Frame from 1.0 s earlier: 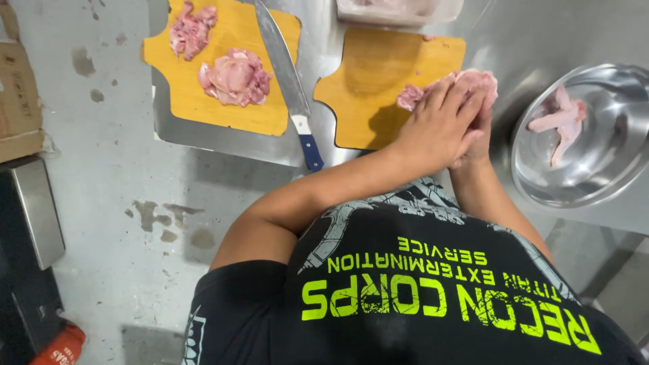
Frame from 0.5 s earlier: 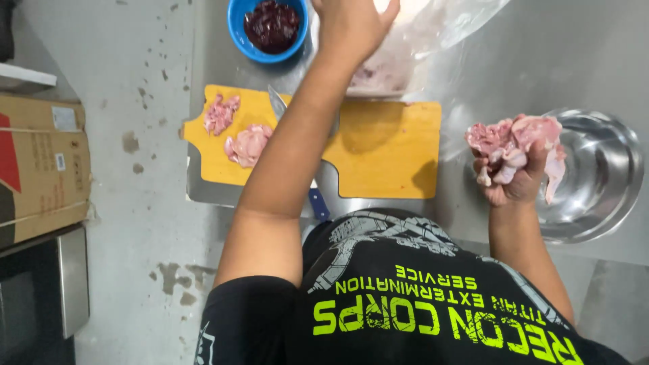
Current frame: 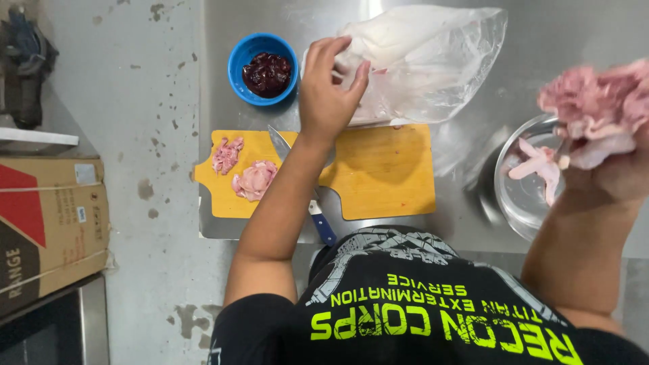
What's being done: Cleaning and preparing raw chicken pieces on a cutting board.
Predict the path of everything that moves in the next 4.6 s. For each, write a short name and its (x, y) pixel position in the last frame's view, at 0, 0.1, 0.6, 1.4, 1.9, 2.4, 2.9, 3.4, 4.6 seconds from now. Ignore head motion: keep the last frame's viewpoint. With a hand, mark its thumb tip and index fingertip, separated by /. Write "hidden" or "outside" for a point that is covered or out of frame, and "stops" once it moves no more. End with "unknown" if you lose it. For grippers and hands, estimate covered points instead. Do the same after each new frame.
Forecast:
bunch of raw chicken bones and pieces: (598, 109) (577, 92) (354, 93) (353, 106) (353, 106) (353, 106) (353, 106) hidden hidden
clear plastic bag: (421, 63) (420, 67) (413, 55) (425, 88) stops
pile of pale pink chicken meat: (255, 179) (255, 179) (255, 179) (278, 175) (279, 169) (256, 165) (240, 191) (239, 218) (287, 207)
small chicken scraps: hidden hidden hidden hidden hidden (288, 174) (288, 174) hidden (397, 173)
left hand: (363, 68)/(348, 34) (358, 71)/(348, 41) (339, 111)/(336, 51) (286, 181)/(264, 158) (283, 177)/(270, 160) (265, 173)/(251, 152) (231, 199)/(237, 179) (228, 229)/(237, 202) (274, 214)/(282, 181)
right hand: outside/(641, 119) (601, 114)/(618, 80) (364, 105)/(347, 67) (436, 154)/(426, 124) (448, 188)/(434, 156) (435, 201)/(419, 172) (328, 206)/(316, 169) (300, 169)/(297, 143) (405, 144)/(401, 158)

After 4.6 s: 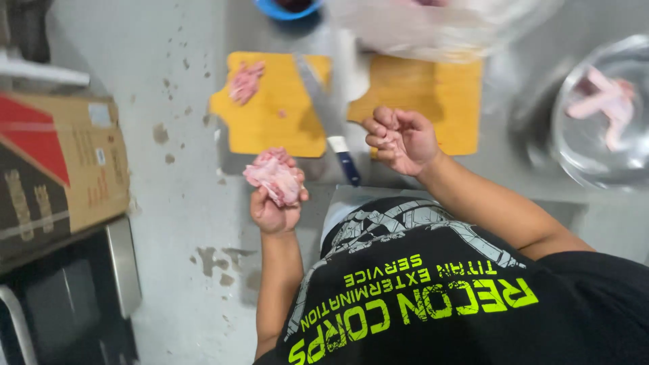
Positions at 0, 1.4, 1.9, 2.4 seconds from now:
pile of pale pink chicken meat: (274, 177) outside (636, 97) (636, 97)
left hand: (258, 186)/(268, 149) outside (616, 68)/(614, 39) (628, 55)/(635, 40)
right hand: (400, 108)/(395, 123) outside outside outside

